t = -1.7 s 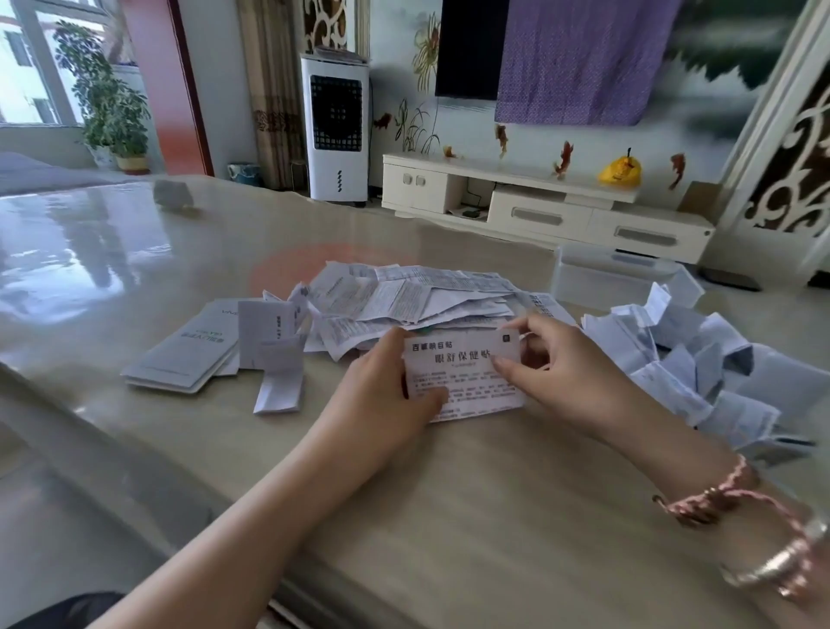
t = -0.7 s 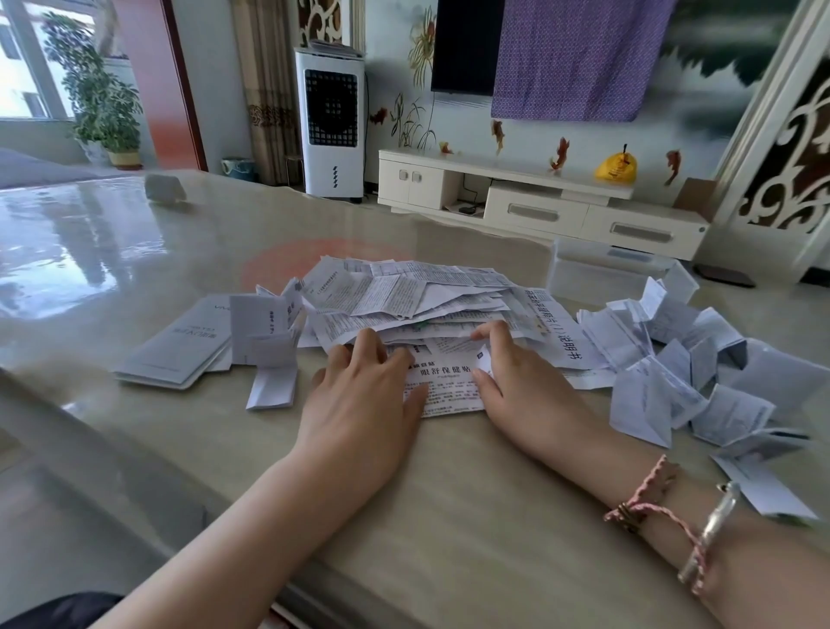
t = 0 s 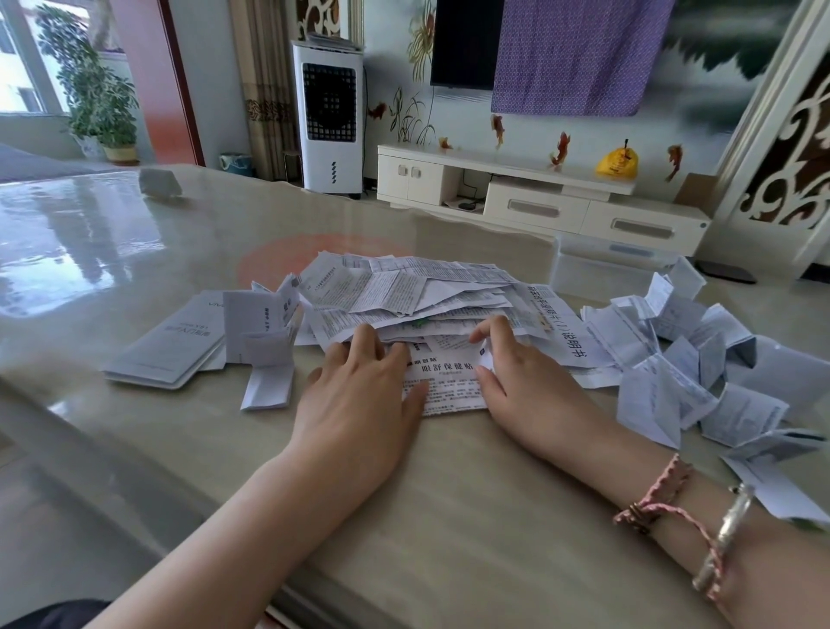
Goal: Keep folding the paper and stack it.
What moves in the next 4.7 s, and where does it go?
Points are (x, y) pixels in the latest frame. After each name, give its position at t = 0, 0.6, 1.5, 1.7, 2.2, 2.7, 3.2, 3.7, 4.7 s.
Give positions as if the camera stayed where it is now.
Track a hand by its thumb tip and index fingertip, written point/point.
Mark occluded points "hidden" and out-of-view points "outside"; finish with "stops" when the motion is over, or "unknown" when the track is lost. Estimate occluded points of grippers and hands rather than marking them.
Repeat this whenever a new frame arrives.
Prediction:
leaflet with bold Chinese heading and black logo: (449, 376) (457, 376) (462, 378) (460, 380) (454, 393) (442, 392) (444, 396) (444, 396) (464, 392)
left hand: (431, 367)/(412, 346) (436, 369)/(441, 344) (431, 380)/(443, 333) (429, 384)/(445, 336) (450, 391)/(432, 404) (419, 367)/(415, 371) (416, 359)/(409, 357) (421, 364)/(423, 354) (407, 390)/(447, 356)
right hand: (473, 356)/(468, 328) (455, 377)/(476, 324) (511, 385)/(501, 347) (484, 390)/(462, 352) (472, 389)/(465, 401) (451, 369)/(468, 372) (445, 366)/(464, 363) (447, 363)/(466, 361) (490, 384)/(478, 363)

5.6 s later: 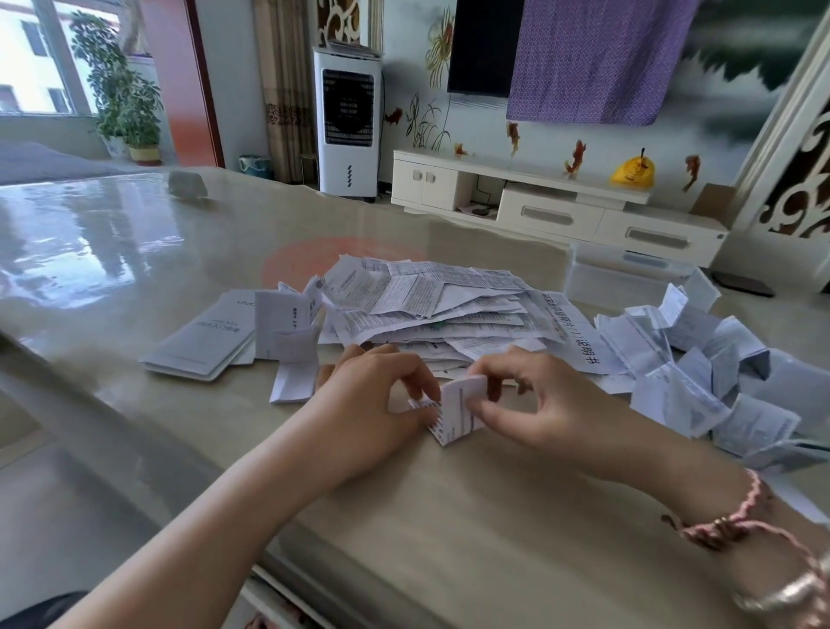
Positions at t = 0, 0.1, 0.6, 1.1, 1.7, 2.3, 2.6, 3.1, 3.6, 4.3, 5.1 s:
leaflet with bold Chinese heading and black logo: (454, 409) (450, 405) (441, 413) (449, 414) (446, 415) (334, 271) (296, 240) (291, 331) stops
small leaflet with dense text: (409, 294) (409, 294) (409, 294) (409, 294) (409, 294) hidden hidden hidden (379, 295) (440, 351) (475, 380)
left hand: (447, 403)/(443, 400) (444, 406)/(440, 391) (430, 399)/(429, 383) (447, 400)/(434, 389) (430, 414)/(434, 391) (225, 267)/(243, 257) (232, 280)/(244, 273) (245, 282)/(255, 290) (263, 277)/(267, 282) (358, 314)/(408, 282) (439, 377)/(427, 348)
right hand: (461, 403)/(460, 401) (447, 392)/(452, 374) (424, 395)/(423, 366) (458, 414)/(479, 384) (455, 428)/(444, 412) (366, 278)/(348, 263) (328, 249)/(310, 230) (361, 301)/(297, 302) (363, 315)/(373, 273) (481, 352)/(466, 347) (505, 360)/(513, 390)

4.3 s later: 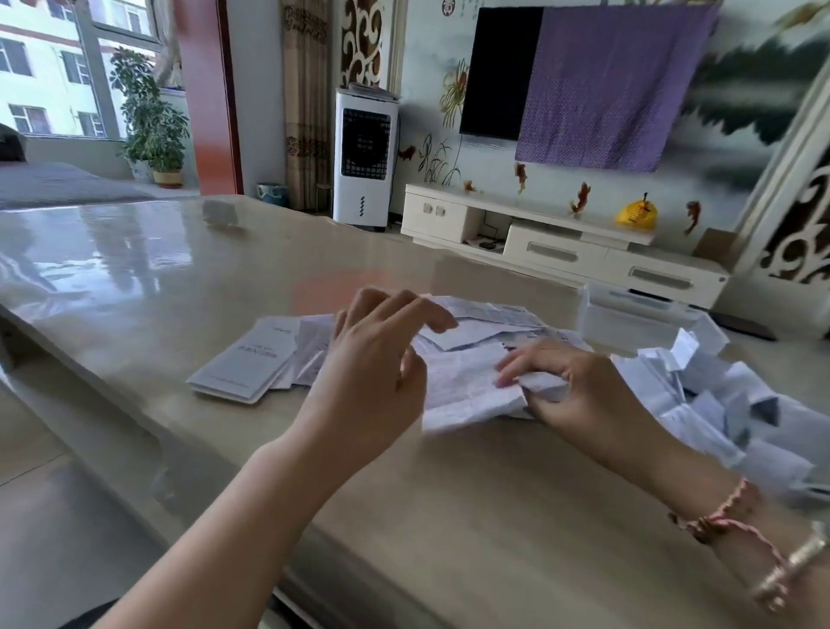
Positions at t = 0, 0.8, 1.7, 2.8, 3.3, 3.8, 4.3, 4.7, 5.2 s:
small leaflet with dense text: (469, 386) (506, 417) (503, 439) (497, 430) (495, 421) (505, 422) (501, 424) (502, 433) (488, 445)
left hand: (401, 349)/(450, 323) (470, 412)/(459, 383) (479, 414)/(480, 395) (504, 453)/(467, 431) (471, 406)/(437, 415) (476, 405)/(444, 392) (479, 409)/(460, 399) (489, 442)/(487, 424) (470, 435)/(475, 422)
right hand: (510, 390)/(497, 384) (533, 398)/(541, 428) (519, 410)/(546, 428) (525, 431)/(514, 436) (511, 410)/(542, 424) (531, 423)/(549, 392) (533, 439)/(503, 422) (496, 430)/(515, 435) (472, 434)/(495, 429)

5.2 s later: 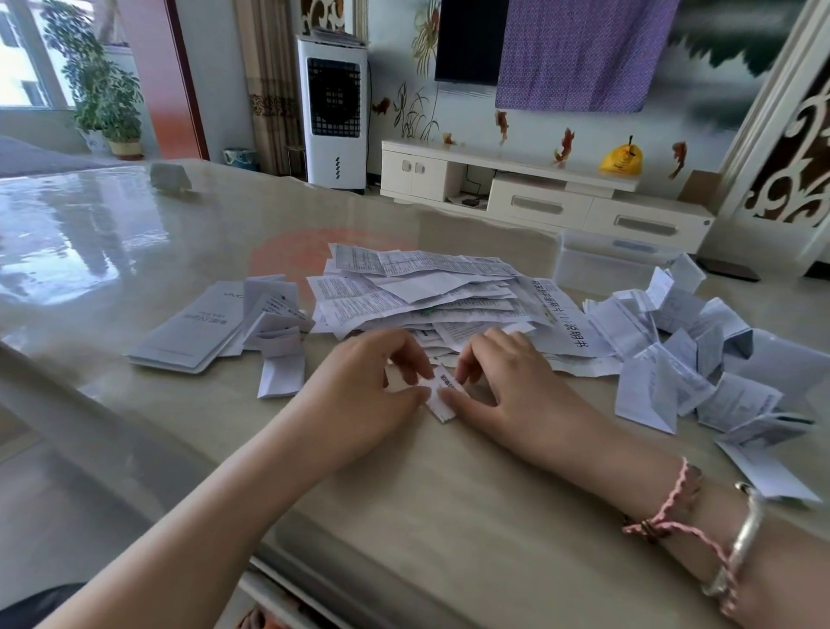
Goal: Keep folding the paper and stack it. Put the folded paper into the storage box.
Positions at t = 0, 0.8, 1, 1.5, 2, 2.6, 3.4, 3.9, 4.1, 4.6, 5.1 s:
small leaflet with dense text: (444, 394) (446, 398) (425, 378) (304, 250) (275, 301) stops
creased leaflet with title and tables: (438, 265) (438, 265) (438, 265) (438, 265) (438, 265) (374, 260) (365, 256) (450, 309) (461, 309) (464, 353) (454, 364)
left hand: (429, 386)/(433, 372) (422, 373)/(430, 377) (407, 341)/(410, 344) (239, 243)/(248, 241) (239, 257)/(251, 253) (274, 249)/(288, 250) (304, 243)/(316, 242) (470, 382)/(440, 270) (441, 362)/(456, 334) (446, 361)/(415, 287) (449, 369)/(439, 327)
right hand: (431, 385)/(456, 379) (451, 413)/(439, 392) (452, 378)/(442, 375) (342, 250)/(331, 244) (347, 259)/(309, 244) (404, 264)/(395, 269) (381, 251)/(381, 256) (504, 342)/(504, 341) (492, 327)/(484, 316) (480, 356)/(502, 305) (467, 371)/(445, 340)

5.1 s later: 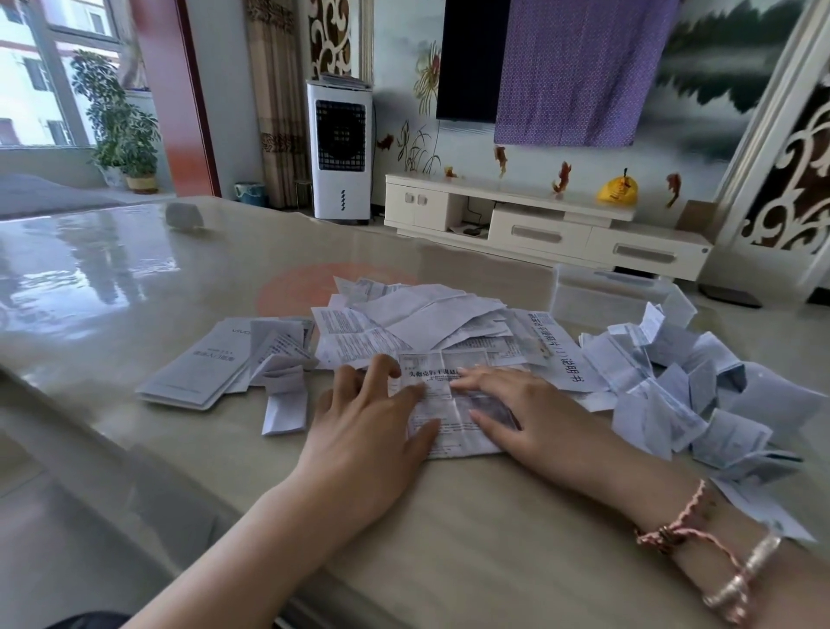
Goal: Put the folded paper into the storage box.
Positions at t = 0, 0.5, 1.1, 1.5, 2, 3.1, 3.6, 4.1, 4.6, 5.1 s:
creased leaflet with title and tables: (450, 403) (459, 403) (467, 397) (457, 404) (463, 407) (460, 411) (449, 402) (453, 424) (436, 432) (435, 431)
left hand: (446, 407)/(437, 364) (457, 417)/(455, 388) (438, 396)/(418, 413) (432, 384)/(406, 355) (435, 385)/(427, 367) (411, 392)/(438, 376) (432, 398)/(442, 378) (426, 404)/(417, 377) (430, 421)/(412, 400) (432, 418)/(415, 391)
right hand: (465, 408)/(443, 377) (474, 455)/(454, 403) (485, 396)/(500, 415) (475, 387)/(507, 409) (469, 395)/(487, 355) (478, 438)/(457, 385) (517, 411)/(478, 408) (447, 403)/(451, 390) (434, 404)/(431, 394) (433, 399)/(429, 385)

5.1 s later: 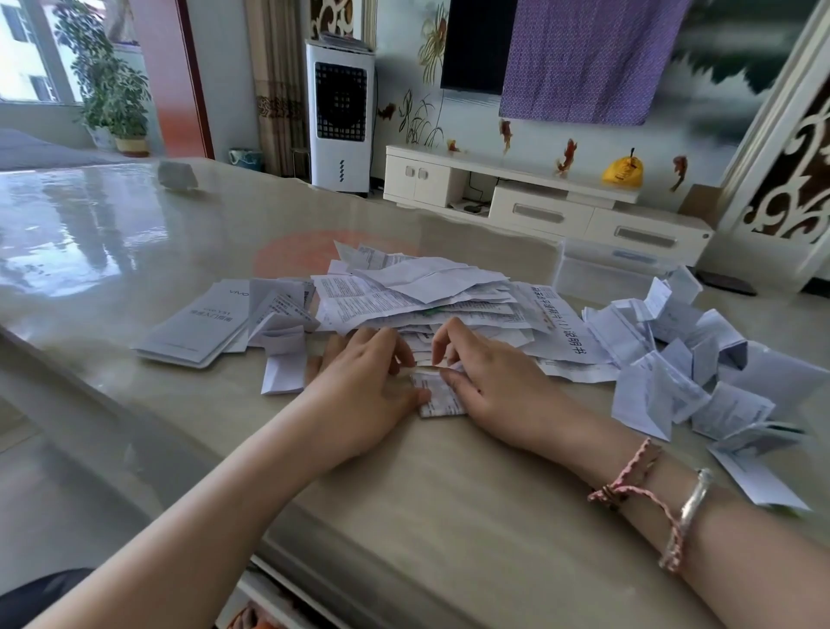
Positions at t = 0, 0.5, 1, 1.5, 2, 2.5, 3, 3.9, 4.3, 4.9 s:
creased leaflet with title and tables: (440, 393) (450, 389) (458, 392) (453, 392) (430, 364) (275, 224) (265, 268) stops
printed leaflet with blank back: (431, 278) (431, 278) (431, 278) (431, 278) (431, 278) (431, 278) (364, 263) (421, 299) (475, 351) (476, 385)
left hand: (435, 382)/(418, 355) (434, 372)/(428, 358) (451, 375)/(429, 367) (428, 385)/(430, 366) (375, 318)/(398, 319) (199, 257)/(223, 248) (214, 262)/(234, 259) (451, 287)/(400, 220) (454, 341)/(423, 307) (437, 355)/(422, 323)
right hand: (436, 364)/(432, 350) (421, 388)/(464, 350) (497, 392)/(508, 368) (496, 391)/(497, 362) (442, 374)/(445, 383) (303, 222)/(287, 216) (350, 243)/(342, 251) (450, 304)/(451, 319) (514, 327)/(505, 314) (509, 357)/(517, 331)

